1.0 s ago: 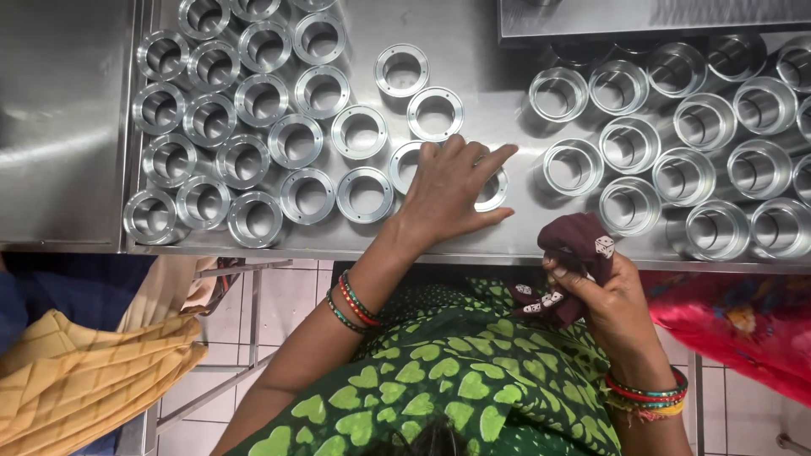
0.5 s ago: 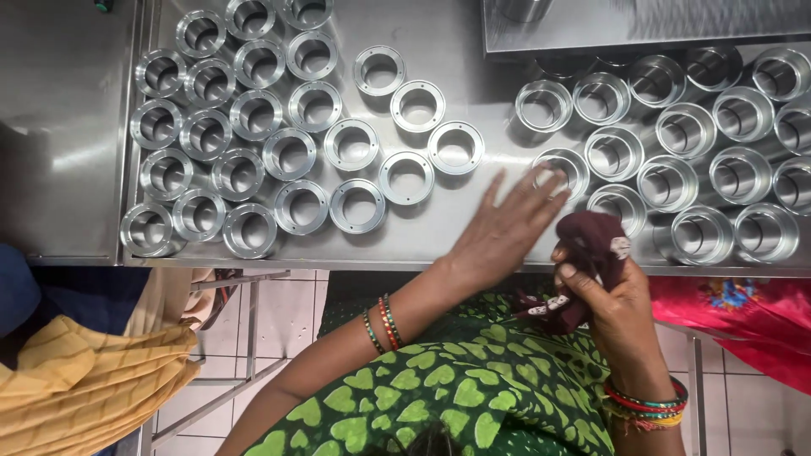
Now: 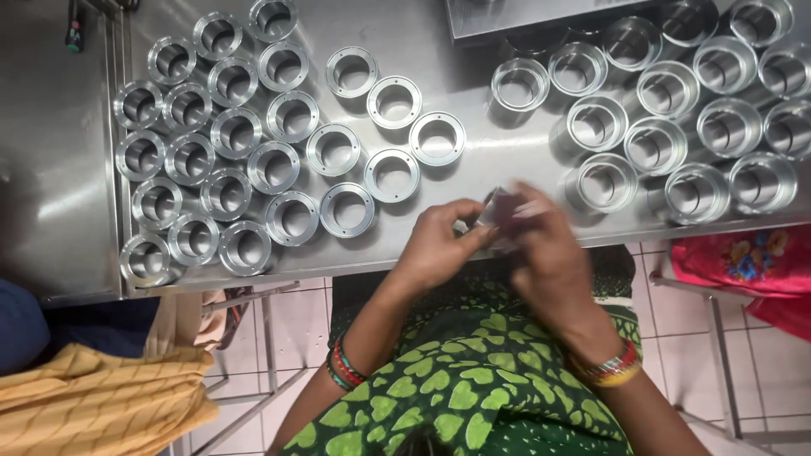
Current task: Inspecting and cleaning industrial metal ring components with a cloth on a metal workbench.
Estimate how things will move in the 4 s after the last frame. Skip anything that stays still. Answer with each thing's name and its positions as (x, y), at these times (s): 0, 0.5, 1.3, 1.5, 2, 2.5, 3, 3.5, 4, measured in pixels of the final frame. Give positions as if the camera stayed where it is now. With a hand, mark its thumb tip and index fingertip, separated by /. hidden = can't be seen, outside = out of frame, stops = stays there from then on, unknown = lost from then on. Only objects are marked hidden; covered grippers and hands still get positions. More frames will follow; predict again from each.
maroon patterned cloth: (513, 215) (497, 222) (545, 222) (536, 220) (471, 262) (537, 254) (547, 250) (603, 219) (526, 242)
shiny metal ring: (492, 215) (488, 238) (485, 206) (480, 194) (462, 215) (448, 216) (421, 200) stops
shiny metal ring: (520, 87) (520, 87) (520, 87) (520, 87) (520, 87) (520, 87) (520, 87) (514, 182) (516, 238)
left hand: (499, 239)/(493, 215) (504, 264)/(510, 250) (469, 232)/(467, 153) (465, 217)/(457, 151) (475, 228)/(458, 131) (446, 231)/(468, 135) (461, 200)/(491, 162) (508, 210)/(512, 196) (504, 267)/(511, 244)
right hand: (526, 243)/(528, 210) (507, 245)/(508, 228) (504, 239)/(517, 207) (491, 239)/(509, 207) (474, 287)/(462, 265) (524, 275)/(520, 253) (532, 267)/(528, 240) (570, 231)/(578, 206) (512, 244)/(503, 215)

